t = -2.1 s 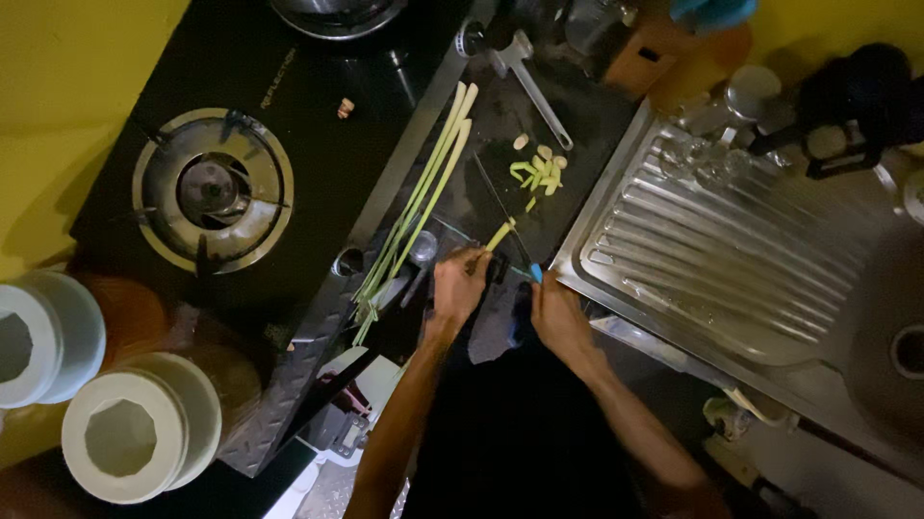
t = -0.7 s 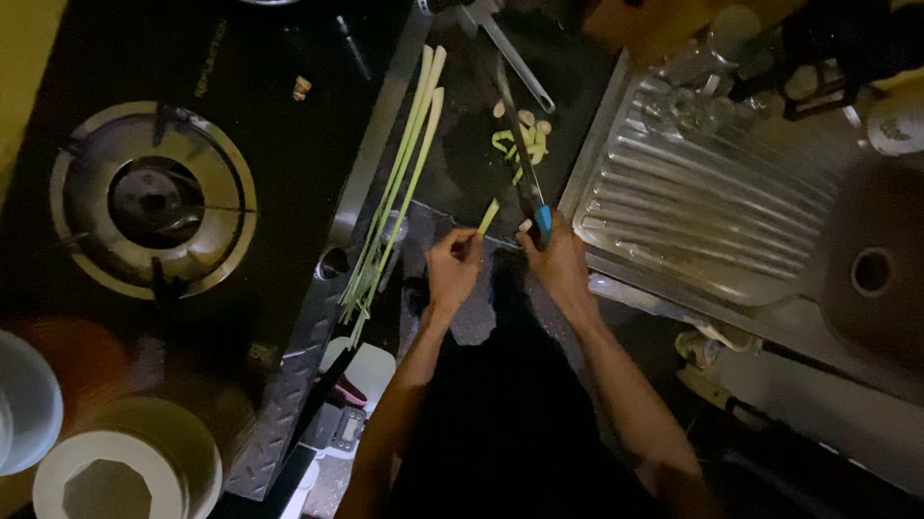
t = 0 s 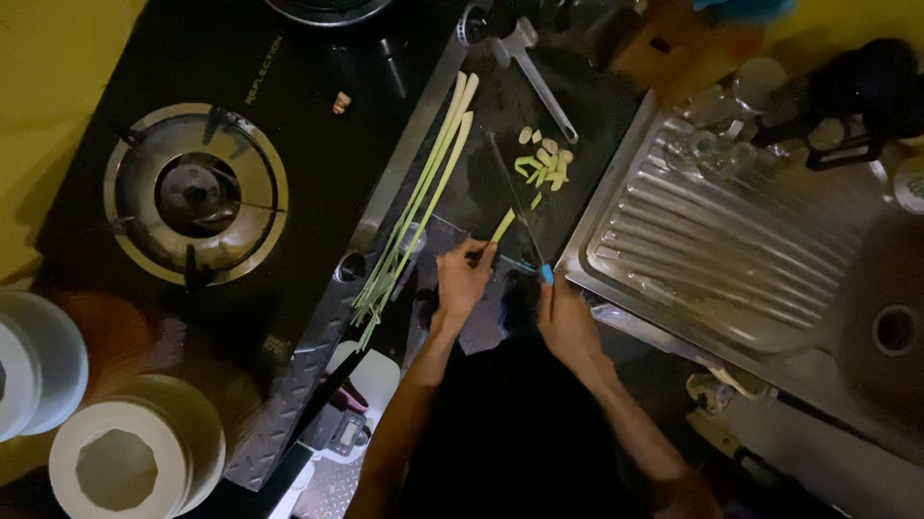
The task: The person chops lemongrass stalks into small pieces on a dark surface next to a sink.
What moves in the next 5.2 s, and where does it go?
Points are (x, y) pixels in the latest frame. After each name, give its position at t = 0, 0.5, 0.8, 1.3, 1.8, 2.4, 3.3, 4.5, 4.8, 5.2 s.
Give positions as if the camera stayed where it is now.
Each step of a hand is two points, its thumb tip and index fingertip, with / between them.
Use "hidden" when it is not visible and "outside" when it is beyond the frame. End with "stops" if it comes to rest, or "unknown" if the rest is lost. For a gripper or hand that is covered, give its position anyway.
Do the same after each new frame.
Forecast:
knife with blue handle: (525, 225) (520, 250) (518, 255) (515, 228) (511, 239) (508, 235) (523, 224) (506, 215) (496, 223) (505, 244)
lemongrass stalk: (484, 251) (484, 254) (480, 252) (484, 263) (469, 268) (477, 259) (469, 262) (465, 267) (465, 263) (464, 255)
left hand: (493, 246)/(490, 247) (494, 248)/(491, 248) (488, 244)/(484, 244) (498, 253)/(496, 259) (480, 256)/(482, 254) (493, 243)/(488, 262) (486, 244)/(482, 256) (478, 248)/(479, 256) (481, 243)/(476, 261) (481, 235)/(475, 251)
right hand: (547, 282)/(552, 279) (533, 305)/(540, 311) (532, 307)/(540, 310) (530, 284)/(537, 286) (524, 294)/(536, 293) (519, 285)/(527, 280) (535, 279)/(545, 276) (515, 266)/(522, 269) (508, 274)/(515, 272) (509, 284)/(515, 289)

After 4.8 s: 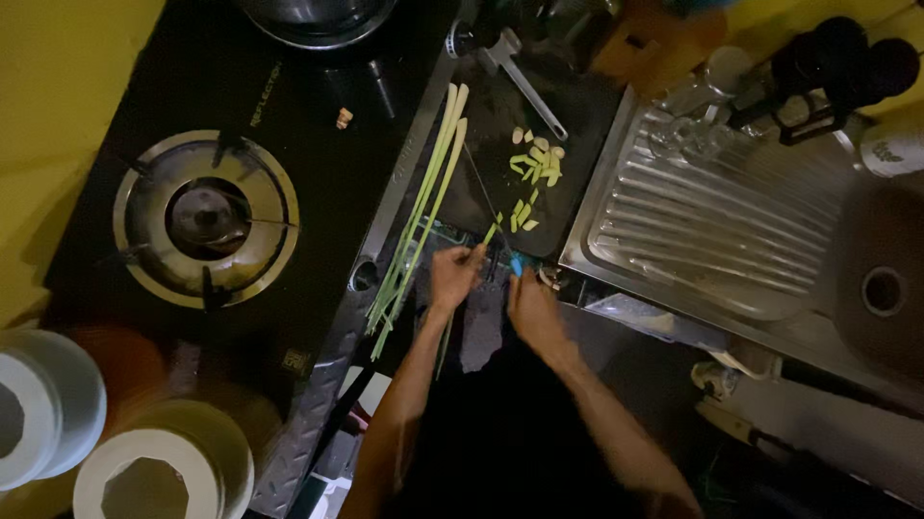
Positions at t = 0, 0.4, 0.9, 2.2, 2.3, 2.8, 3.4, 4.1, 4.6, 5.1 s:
knife with blue handle: (498, 226) (507, 247) (501, 210) (501, 220) (504, 219) (512, 232) (511, 223) (510, 213) (503, 224) (520, 264)
lemongrass stalk: (469, 268) (468, 261) (473, 270) (477, 260) (476, 259) (466, 249) (470, 228) (478, 253) (479, 260) (483, 267)
left hand: (484, 248)/(480, 266) (483, 239)/(478, 257) (487, 238)/(489, 253) (492, 231)/(490, 250) (490, 236)/(490, 249) (475, 229)/(475, 234) (496, 206)/(488, 221) (483, 240)/(480, 251) stops
right hand: (513, 274)/(520, 273) (514, 286)/(520, 290) (515, 260)/(525, 263) (520, 265)/(522, 268) (520, 266)/(525, 270) (518, 280)/(534, 273) (520, 252)/(520, 258) (516, 267)/(511, 274) (525, 271)/(530, 275) (525, 297)/(526, 302)

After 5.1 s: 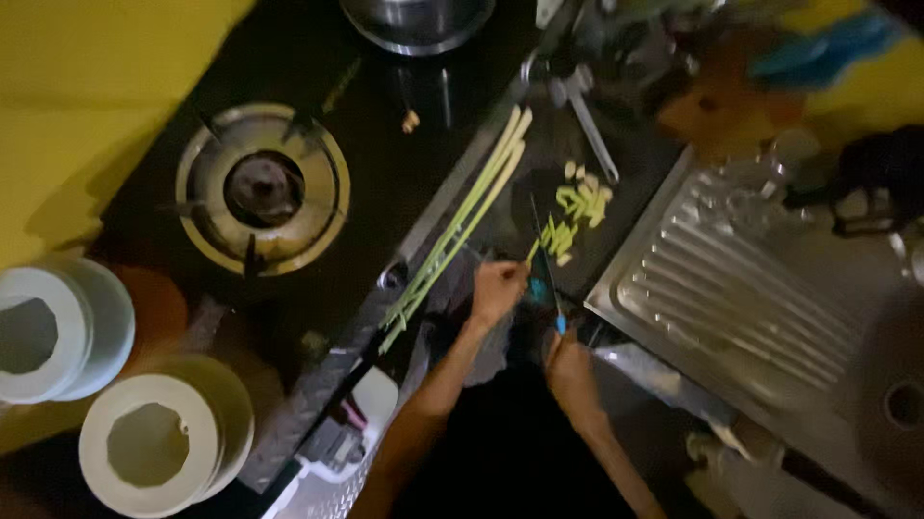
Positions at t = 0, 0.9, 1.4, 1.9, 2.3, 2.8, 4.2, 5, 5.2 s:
knife with blue handle: (552, 281) (544, 250) (547, 245) (549, 252) (550, 262) (553, 261) (793, 286) (728, 243) (680, 241)
lemongrass stalk: (461, 241) (461, 241) (461, 241) (461, 241) (461, 241) (461, 241) (461, 241) (461, 241) (471, 217)
pile of chopped lemongrass pieces: (576, 209) (576, 209) (576, 209) (576, 209) (576, 209) (576, 209) (599, 201) (591, 187) (591, 187)
left hand: (524, 255)/(521, 265) (531, 251)/(529, 268) (513, 261)/(516, 269) (527, 255)/(524, 267) (534, 253)/(530, 270) (507, 271)/(508, 284) (608, 271)/(586, 223) (572, 166)/(559, 143) (547, 175)/(537, 156)
right hand: (551, 315)/(550, 320) (550, 298)/(556, 301) (556, 291)/(557, 297) (566, 299)/(570, 302) (566, 311)/(571, 298) (565, 312)/(569, 308) (758, 359)/(734, 369) (729, 312)/(704, 320) (689, 307)/(671, 310)

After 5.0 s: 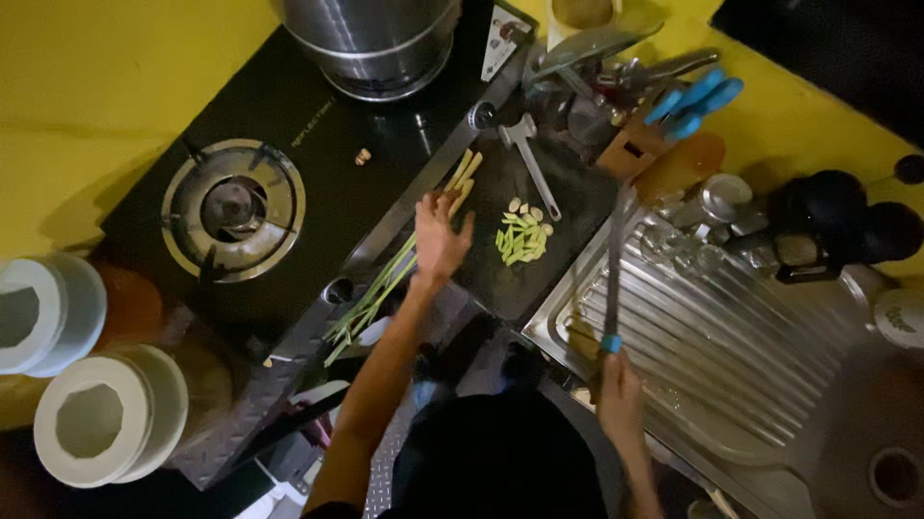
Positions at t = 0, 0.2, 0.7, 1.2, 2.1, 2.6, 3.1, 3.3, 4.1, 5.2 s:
knife with blue handle: (614, 288) (569, 284) (506, 301) (473, 289) (477, 303) (478, 282) (477, 295) (477, 290) (489, 299) (485, 315)
lemongrass stalk: (420, 257) (414, 260) (431, 321) (438, 324) (447, 326) (448, 338) (454, 326) (455, 324) (451, 322) (448, 327)
left hand: (468, 213)/(453, 194) (456, 221)/(447, 204) (452, 297)/(450, 290) (449, 302)/(447, 305) (452, 297)/(445, 314) (455, 315)/(453, 319) (459, 297)/(459, 302) (459, 295)/(457, 304) (456, 295)/(465, 297) (464, 287)/(460, 297)
right hand: (613, 354)/(594, 362) (573, 348)/(565, 350) (515, 346)/(519, 333) (485, 338)/(491, 347) (477, 346)/(485, 349) (483, 328)/(490, 338) (483, 341)/(493, 340) (481, 337)/(492, 343) (488, 356)/(492, 366) (486, 346)/(485, 361)

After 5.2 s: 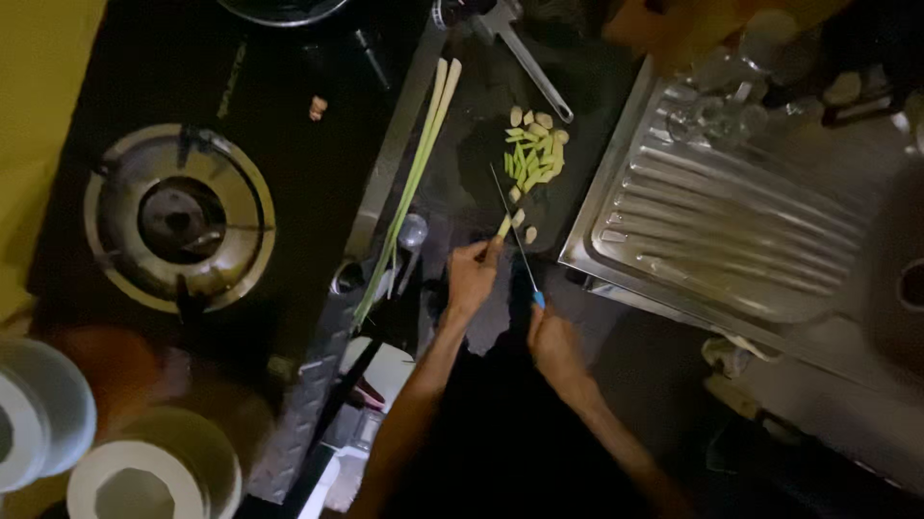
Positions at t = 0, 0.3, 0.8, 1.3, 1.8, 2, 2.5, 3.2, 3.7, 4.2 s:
knife with blue handle: (523, 257) (512, 204) (635, 182) (583, 201) (513, 222) (505, 224) (511, 238) (508, 209) (505, 219) (513, 231)
lemongrass stalk: (478, 274) (472, 281) (498, 241) (473, 282) (477, 267) (474, 270) (473, 273) (478, 267) stops
left hand: (498, 238)/(494, 248) (496, 233)/(489, 252) (567, 191)/(557, 174) (498, 214)/(500, 208) (496, 238)/(486, 241) (492, 243)/(486, 238) (488, 246)/(484, 245) (496, 238)/(494, 247) stops
right hand: (534, 290)/(535, 304) (532, 247)/(533, 257) (646, 251)/(630, 272) (610, 264)/(599, 260) (538, 272)/(544, 274) (530, 272)/(538, 275) (529, 289)/(534, 291) (528, 259)/(530, 267) (526, 269)/(536, 271) (535, 280)/(543, 279)

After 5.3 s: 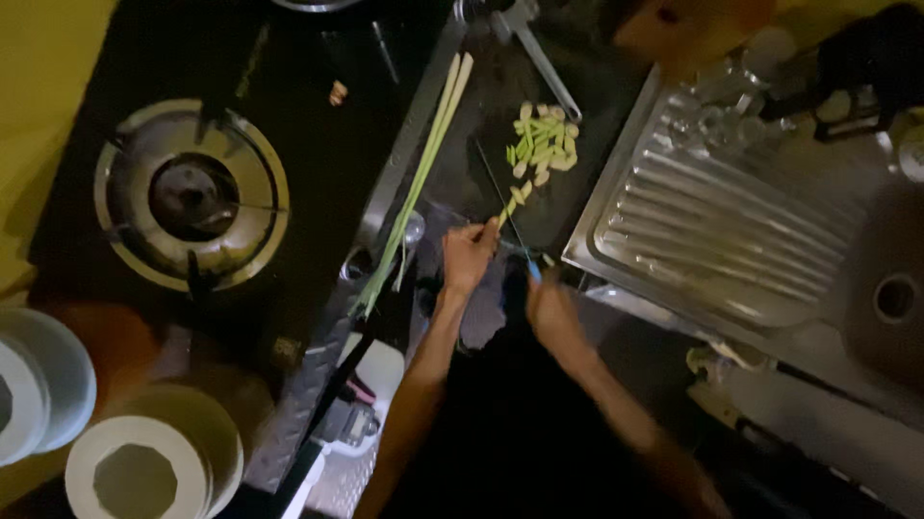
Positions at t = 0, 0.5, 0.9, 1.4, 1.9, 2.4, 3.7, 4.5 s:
knife with blue handle: (515, 231) (520, 221) (519, 218) (518, 216) (527, 218) (527, 226) (528, 231) (527, 207)
lemongrass stalk: (478, 252) (479, 262) (485, 261) (492, 262) (481, 278) (490, 260) stops
left hand: (496, 221)/(494, 245) (498, 232)/(501, 250) (506, 234)/(507, 252) (508, 236)/(506, 257) (503, 245)/(507, 250) (509, 232)/(504, 256) (510, 235)/(505, 248) (515, 232)/(516, 251)
right hand: (535, 285)/(542, 292) (540, 270)/(542, 267) (535, 264)/(541, 267) (539, 264)/(547, 265) (541, 265)/(543, 265) (546, 276)/(549, 276) (541, 279)/(547, 279) (542, 259)/(545, 264)

